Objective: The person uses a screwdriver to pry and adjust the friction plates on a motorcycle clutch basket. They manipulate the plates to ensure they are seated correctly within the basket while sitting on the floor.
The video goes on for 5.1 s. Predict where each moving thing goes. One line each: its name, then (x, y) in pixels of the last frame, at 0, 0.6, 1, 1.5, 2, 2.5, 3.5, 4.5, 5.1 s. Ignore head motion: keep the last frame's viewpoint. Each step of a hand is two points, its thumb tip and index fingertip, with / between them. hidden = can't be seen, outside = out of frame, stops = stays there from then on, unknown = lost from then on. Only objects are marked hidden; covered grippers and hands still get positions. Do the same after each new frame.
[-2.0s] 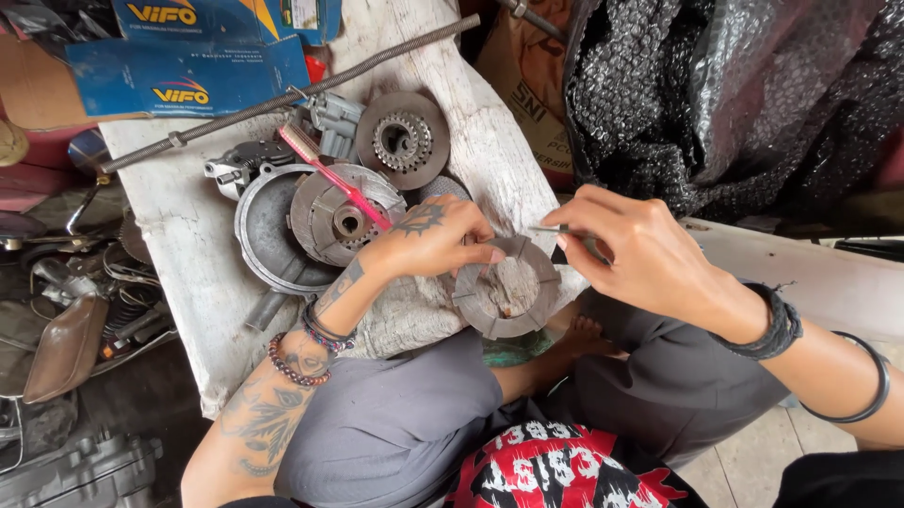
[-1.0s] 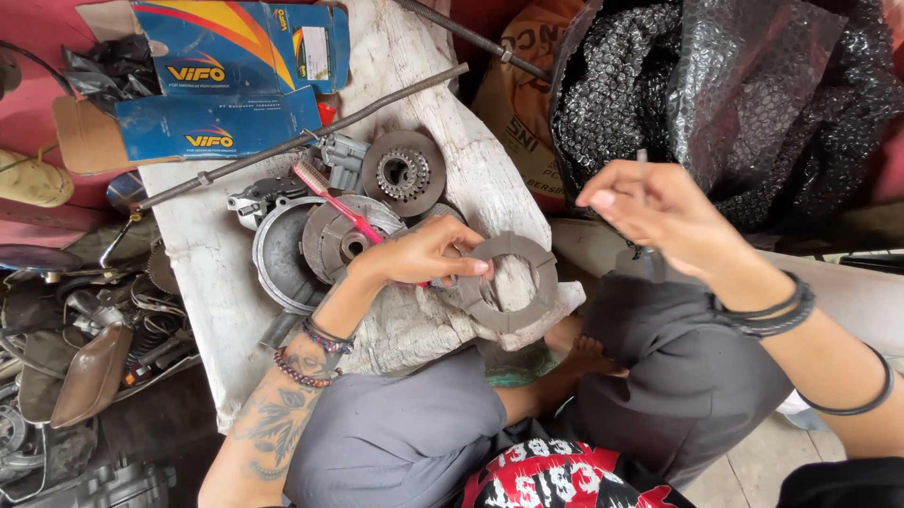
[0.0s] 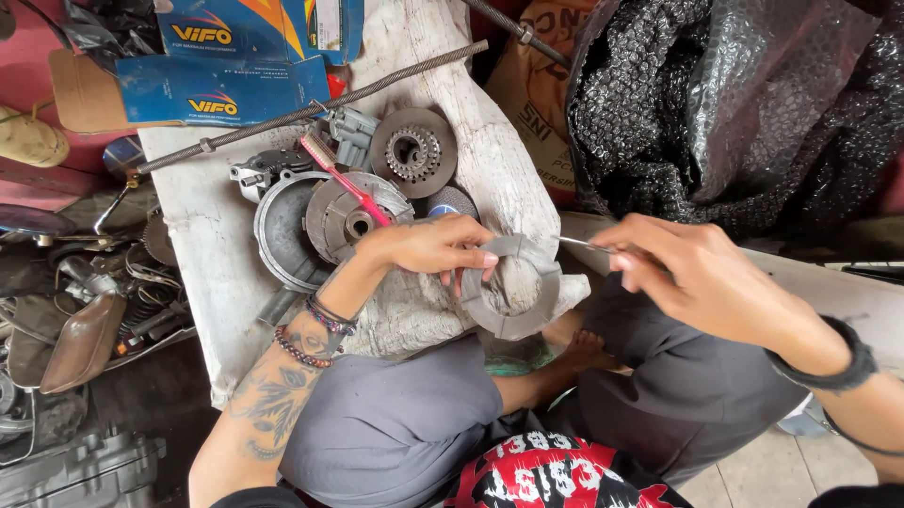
thin flat metal screwdriver tool: (600, 248) (561, 264) (557, 265) stops
right hand: (622, 263)/(603, 246) (570, 255)/(567, 262) (570, 257)/(558, 262) (567, 254)/(564, 265) (567, 255)/(562, 271) (559, 269)/(558, 279) (565, 254)/(551, 268) stops

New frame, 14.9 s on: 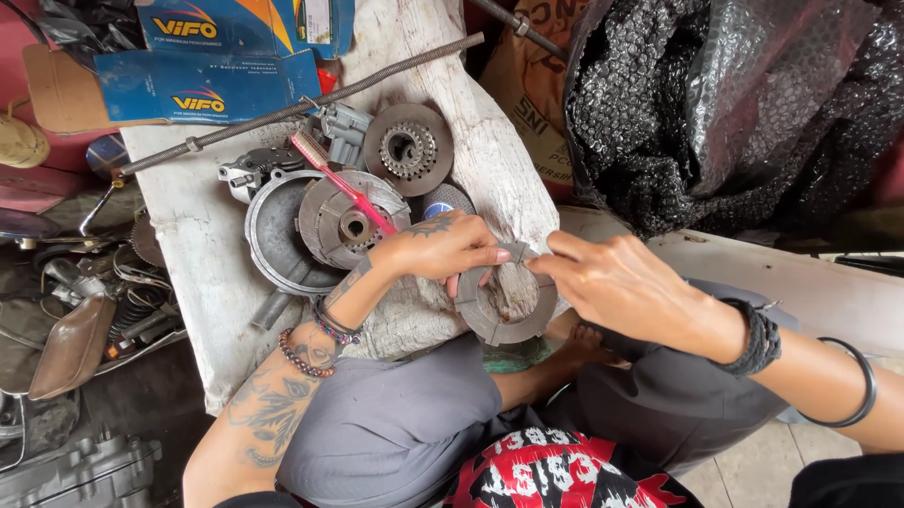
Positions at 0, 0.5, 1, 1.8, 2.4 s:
thin flat metal screwdriver tool: (545, 271) (547, 272) (551, 271) (556, 264) (572, 215)
left hand: (501, 259)/(475, 290) (501, 259)/(476, 292) (501, 260)/(477, 292) (498, 260)/(475, 292) (490, 253)/(481, 261)
right hand: (563, 267)/(546, 273) (567, 268)/(549, 274) (566, 262)/(552, 269) (572, 250)/(554, 254) (562, 215)/(545, 211)

